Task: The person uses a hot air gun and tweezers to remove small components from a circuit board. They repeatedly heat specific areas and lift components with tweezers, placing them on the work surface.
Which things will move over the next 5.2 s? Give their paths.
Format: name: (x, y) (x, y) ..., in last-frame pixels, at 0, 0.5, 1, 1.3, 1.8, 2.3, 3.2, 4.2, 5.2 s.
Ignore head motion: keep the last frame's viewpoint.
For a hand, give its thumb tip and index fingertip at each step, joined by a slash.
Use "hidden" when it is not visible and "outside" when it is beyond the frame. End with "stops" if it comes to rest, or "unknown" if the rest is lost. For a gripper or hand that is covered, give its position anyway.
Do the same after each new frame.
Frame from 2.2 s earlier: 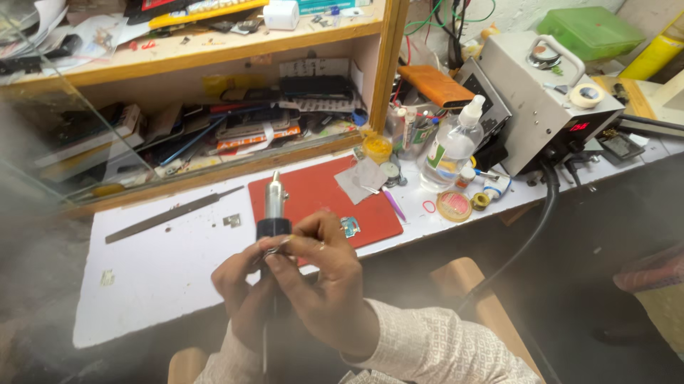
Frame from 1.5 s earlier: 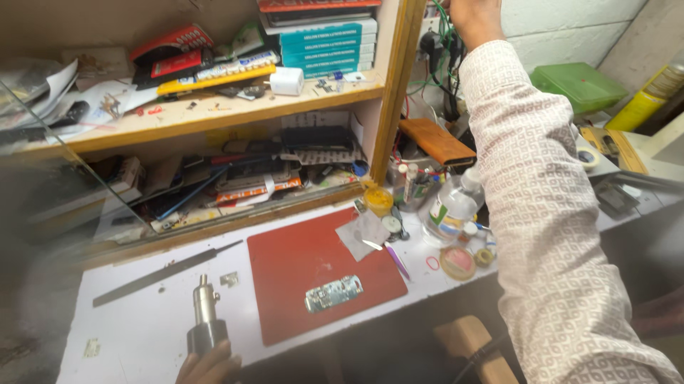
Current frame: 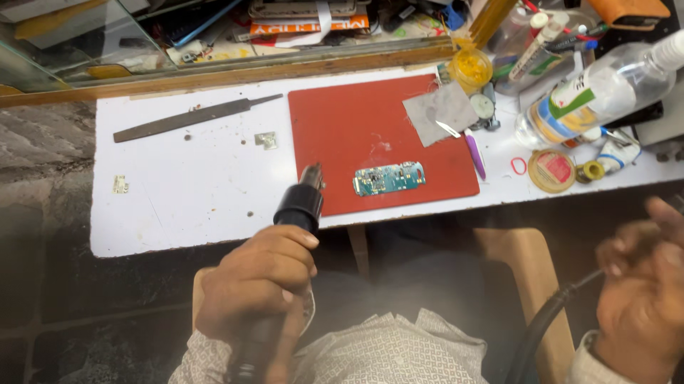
black hot air gun with hose: (286, 240) (262, 227) (272, 223) (255, 230) (258, 253) (276, 229) (278, 216) stops
curved metal tweezers: hidden (446, 185) (400, 193) (403, 191) (407, 187) (411, 183) (399, 194) (396, 195) (414, 176)
left hand: (306, 301)/(279, 295) (168, 307)/(246, 230) (202, 290)/(259, 217) (193, 305)/(246, 221) (137, 369)/(246, 252) (171, 309)/(263, 225) (207, 274)/(280, 207) (215, 279)/(283, 210) (217, 278)/(285, 213)
right hand: (657, 241)/(654, 217) (452, 192)/(453, 175) (407, 201)/(406, 186) (537, 268)/(547, 260) (425, 299)/(419, 293) (416, 186)/(417, 178) (402, 193)/(403, 186) (400, 196)/(400, 189) (417, 179)/(419, 171)

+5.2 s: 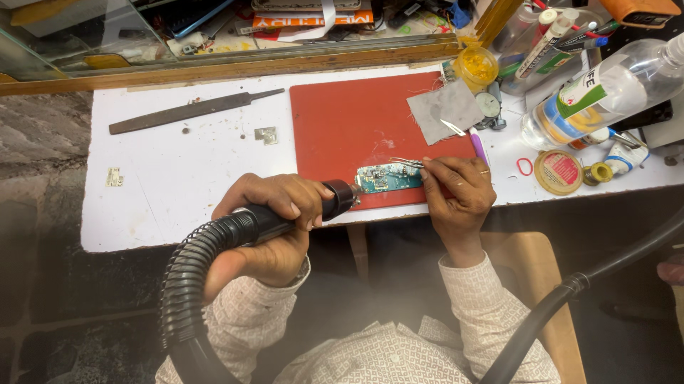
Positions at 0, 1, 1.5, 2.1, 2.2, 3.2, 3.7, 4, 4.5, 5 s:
curved metal tweezers: (421, 165) (419, 165) (419, 165) (420, 164) (420, 164) (420, 164) (417, 168) (412, 176) stops
right hand: (424, 168)/(426, 160) (423, 168)/(426, 161) (423, 168)/(426, 161) (424, 169)/(426, 161) (424, 168)/(426, 161) (424, 168)/(426, 162) (421, 170)/(424, 163) (418, 175)/(419, 169) stops

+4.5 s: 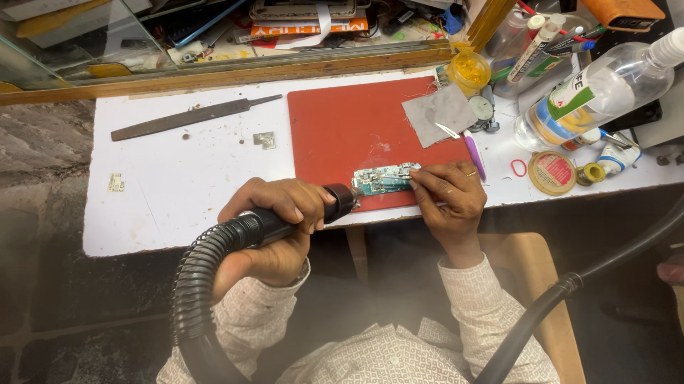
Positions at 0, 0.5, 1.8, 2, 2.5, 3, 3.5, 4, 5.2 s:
curved metal tweezers: (407, 178) (407, 178) (393, 192) (393, 192) (393, 192) (393, 192) (393, 192) (392, 193) (437, 164)
right hand: (413, 179)/(414, 172) (412, 179)/(413, 174) (399, 192)/(397, 186) (398, 192)/(397, 187) (397, 193)/(397, 187) (397, 193)/(397, 187) (397, 193)/(397, 187) (398, 192)/(398, 187) (439, 171)/(444, 161)

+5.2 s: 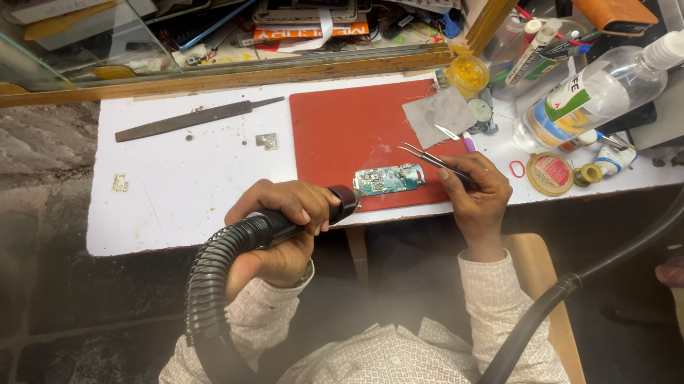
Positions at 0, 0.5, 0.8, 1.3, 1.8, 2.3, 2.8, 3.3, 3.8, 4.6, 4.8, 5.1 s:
curved metal tweezers: (437, 162) (436, 162) (433, 163) (431, 166) (431, 165) (432, 165) (431, 166) (431, 166) (430, 167) (427, 169) (425, 171) (423, 173)
right hand: (440, 169)/(444, 160) (441, 169)/(443, 158) (438, 171)/(441, 161) (437, 172)/(439, 162) (437, 173)/(439, 162) (437, 173)/(439, 161) (438, 173)/(439, 161) (437, 173)/(439, 162) (436, 173)/(438, 161) (433, 177)/(435, 165) stops

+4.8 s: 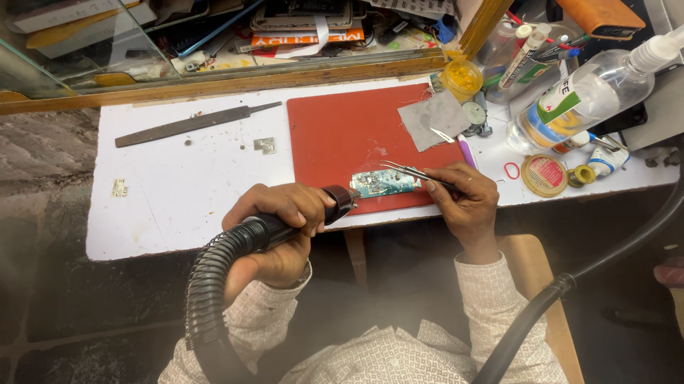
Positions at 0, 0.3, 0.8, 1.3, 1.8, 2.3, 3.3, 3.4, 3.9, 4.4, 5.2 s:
curved metal tweezers: (420, 175) (418, 177) (418, 177) (416, 181) (404, 196) (402, 196) (402, 197) (402, 197) (403, 197) (403, 196) (408, 193)
right hand: (426, 182)/(428, 169) (425, 183)/(427, 170) (426, 183)/(426, 171) (422, 187)/(422, 174) (411, 201)/(411, 190) (411, 202)/(410, 190) (410, 203)/(408, 191) (409, 203)/(408, 192) (409, 203)/(408, 191) (410, 203)/(409, 191) (414, 198)/(415, 188)

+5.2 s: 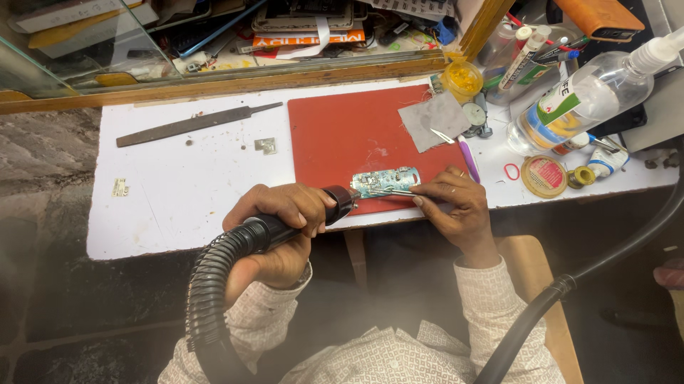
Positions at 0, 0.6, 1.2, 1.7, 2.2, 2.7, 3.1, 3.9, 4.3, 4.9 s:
curved metal tweezers: (408, 193) (412, 191) (423, 187) (426, 189) (421, 189) (420, 189) (419, 195) (420, 197) (424, 190) (427, 190)
left hand: (231, 288)/(294, 218) (229, 286)/(293, 217) (228, 287)/(291, 217) (227, 287)/(289, 217) (228, 288)/(292, 218) (226, 290)/(291, 219) (226, 291)/(290, 219) (223, 298)/(289, 221) (221, 296)/(288, 221) (227, 292)/(288, 219)
right hand: (415, 198)/(415, 187) (419, 196)/(419, 186) (429, 191)/(431, 179) (434, 193)/(435, 183) (430, 194)/(430, 183) (429, 193)/(430, 185) (427, 197)/(425, 191) (426, 199)/(424, 191) (432, 194)/(432, 187) (436, 191)/(434, 182)

